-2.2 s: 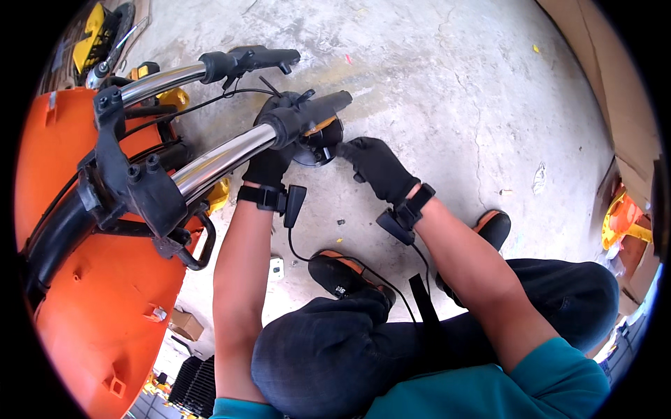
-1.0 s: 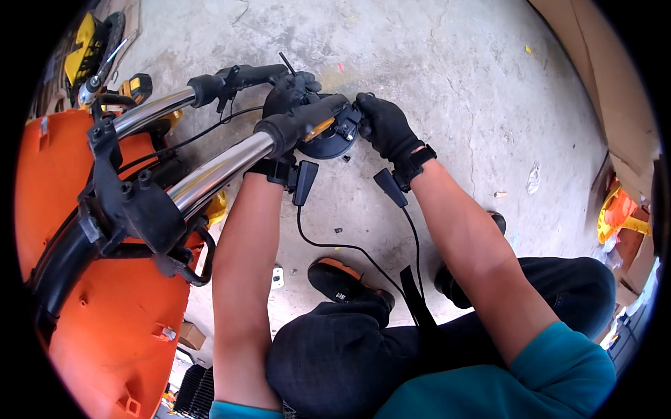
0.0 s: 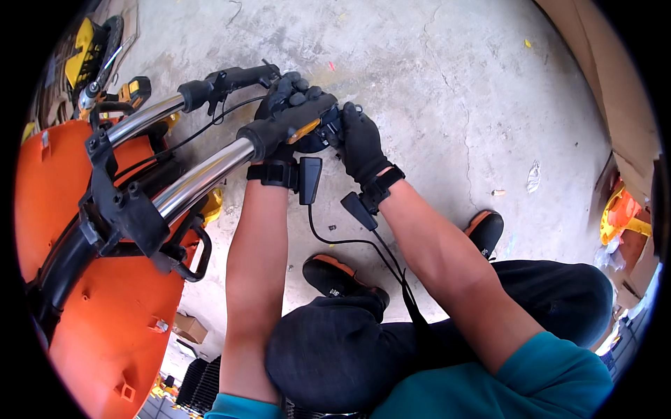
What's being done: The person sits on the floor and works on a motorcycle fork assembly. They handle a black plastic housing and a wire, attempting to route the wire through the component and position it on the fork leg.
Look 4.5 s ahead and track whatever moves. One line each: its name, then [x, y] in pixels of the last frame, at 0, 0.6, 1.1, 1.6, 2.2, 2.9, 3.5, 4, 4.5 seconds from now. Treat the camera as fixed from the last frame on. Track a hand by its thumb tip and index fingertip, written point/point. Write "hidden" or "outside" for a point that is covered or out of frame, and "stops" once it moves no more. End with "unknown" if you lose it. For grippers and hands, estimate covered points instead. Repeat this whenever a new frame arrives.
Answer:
round black drum brake plate: [317, 130] [307, 145] [291, 162] [311, 157] stops
left hand: [301, 87]/[299, 86] [302, 116]/[299, 98] [260, 142]/[273, 138] [301, 156]/[305, 150] [309, 146]/[312, 141] [313, 139]/[316, 136] [317, 140]/[316, 140] [318, 142]/[321, 140] [312, 142]/[314, 139]
right hand: [346, 102]/[336, 116] [327, 131]/[326, 148] [295, 188]/[300, 208] [331, 168]/[332, 175] [365, 136]/[352, 133] [363, 145]/[353, 134] [364, 142]/[356, 130] [357, 143]/[350, 131] [338, 148]/[335, 133]

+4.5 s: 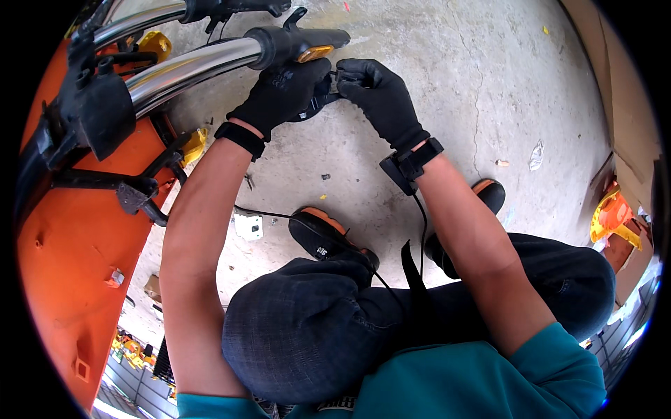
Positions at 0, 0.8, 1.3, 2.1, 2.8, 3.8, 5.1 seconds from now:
round black drum brake plate: [313, 98] [313, 97] [308, 96] [291, 101] [310, 95] [316, 96] [317, 97]
black brake cable with threaded end: [209, 43] [208, 44] [208, 44] [206, 45] [188, 50] [207, 42] [208, 41]
left hand: [316, 78]/[319, 76] [310, 79]/[316, 74] [300, 77]/[309, 69] [265, 104]/[277, 90] [287, 96]/[301, 85] [299, 81]/[312, 72] [302, 82]/[314, 68]
right hand: [345, 85]/[343, 70] [343, 96]/[339, 93] [362, 97]/[355, 93] [341, 97]/[340, 91] [312, 100]/[311, 70] [365, 103]/[359, 99] [360, 107]/[350, 101]

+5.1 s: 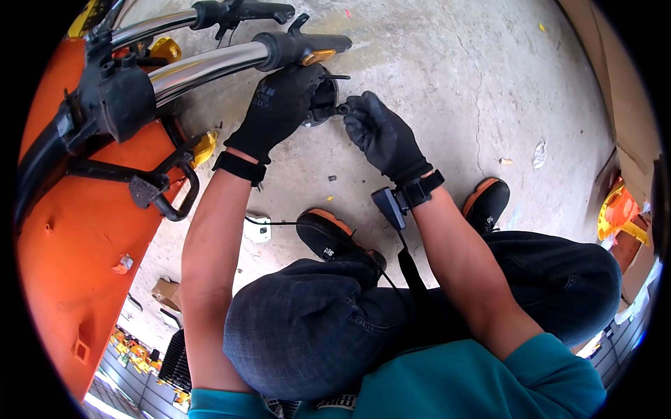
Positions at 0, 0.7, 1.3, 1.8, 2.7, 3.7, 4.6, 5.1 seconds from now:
round black drum brake plate: [322, 100] [323, 98] [323, 97] [322, 97] [322, 99] [325, 97] [324, 93] [329, 82]
left hand: [307, 86]/[318, 72] [306, 87]/[318, 71] [308, 84]/[317, 72] [309, 85]/[318, 72] [310, 84]/[321, 71] [320, 82]/[325, 77] [309, 85]/[317, 80] [312, 84]/[320, 72]
right hand: [363, 109]/[353, 104] [344, 110]/[347, 102] [354, 116]/[352, 99] [356, 116]/[348, 104] [358, 105]/[342, 101] [372, 98]/[356, 94] [345, 98]/[348, 94] [351, 80]/[354, 77]

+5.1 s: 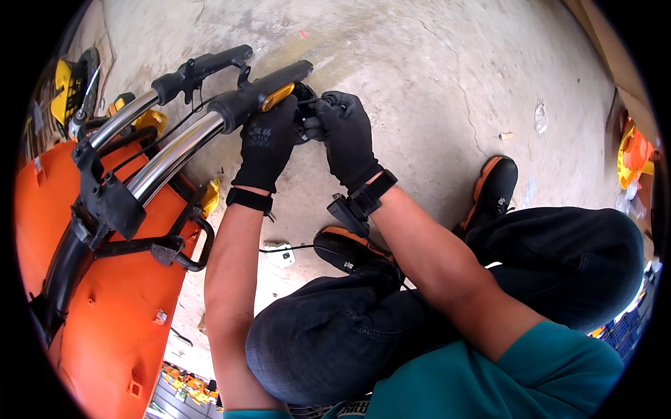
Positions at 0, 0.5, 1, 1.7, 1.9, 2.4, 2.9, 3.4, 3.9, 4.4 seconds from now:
black brake cable with threaded end: [186, 117] [184, 119] [184, 121] [175, 128] [178, 125] [178, 126] [184, 118] [185, 118] [185, 117] [192, 112]
left hand: [289, 116]/[293, 102] [269, 127]/[282, 110] [266, 129]/[281, 108] [267, 129]/[283, 113] stops
right hand: [321, 104]/[324, 99] [311, 126]/[315, 115] [307, 133]/[309, 124] [309, 128]/[314, 126] [306, 128]/[309, 126] [311, 140]/[322, 132] [303, 143]/[313, 140] [307, 138]/[323, 134] [303, 142]/[321, 136] [306, 147]/[320, 138]

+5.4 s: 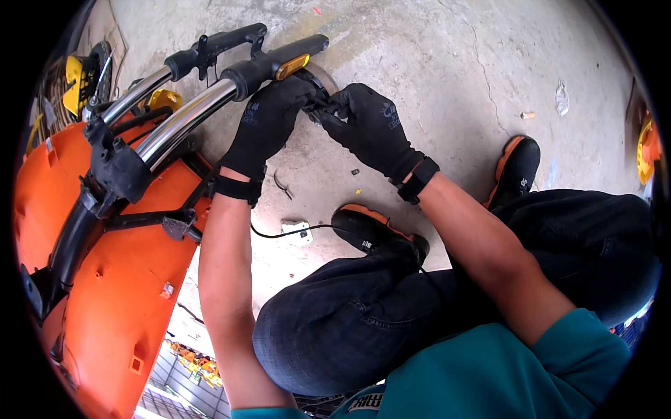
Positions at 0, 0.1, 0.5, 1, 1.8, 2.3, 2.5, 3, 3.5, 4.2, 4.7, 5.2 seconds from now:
left hand: [298, 100]/[310, 88] [302, 101]/[311, 88] [304, 96]/[308, 95] [305, 94]/[308, 93] [305, 99]/[309, 98] [303, 97]/[309, 97] [307, 98]/[308, 88] [310, 95]/[310, 95] [310, 94]/[309, 105] [316, 95]/[320, 100] [315, 95]/[317, 93] [319, 95]/[322, 101]
right hand: [328, 120]/[339, 109] [326, 121]/[338, 110] [326, 115]/[338, 106] [326, 116]/[337, 105] [324, 122]/[334, 107] [324, 122]/[333, 106] [325, 122]/[333, 108] [322, 126]/[329, 113] [320, 132]/[323, 117] [322, 131]/[328, 116] [323, 128]/[333, 116] [321, 123]/[335, 114]

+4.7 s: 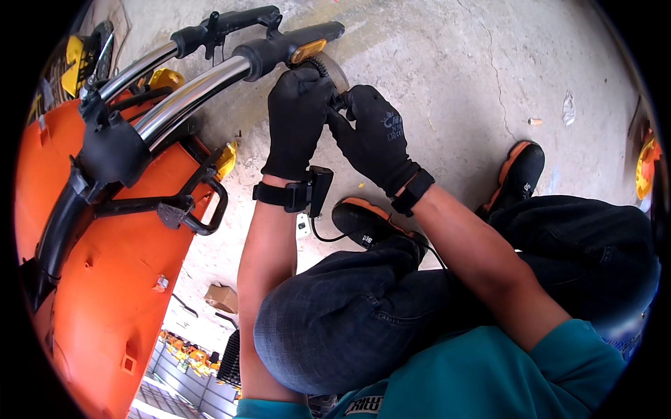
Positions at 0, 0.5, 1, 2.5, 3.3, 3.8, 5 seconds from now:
left hand: [328, 82]/[330, 80] [332, 82]/[334, 89] [329, 87]/[328, 95] [322, 88]/[321, 72] [326, 95]/[325, 92] [330, 92]/[331, 93] [334, 89]/[333, 94]

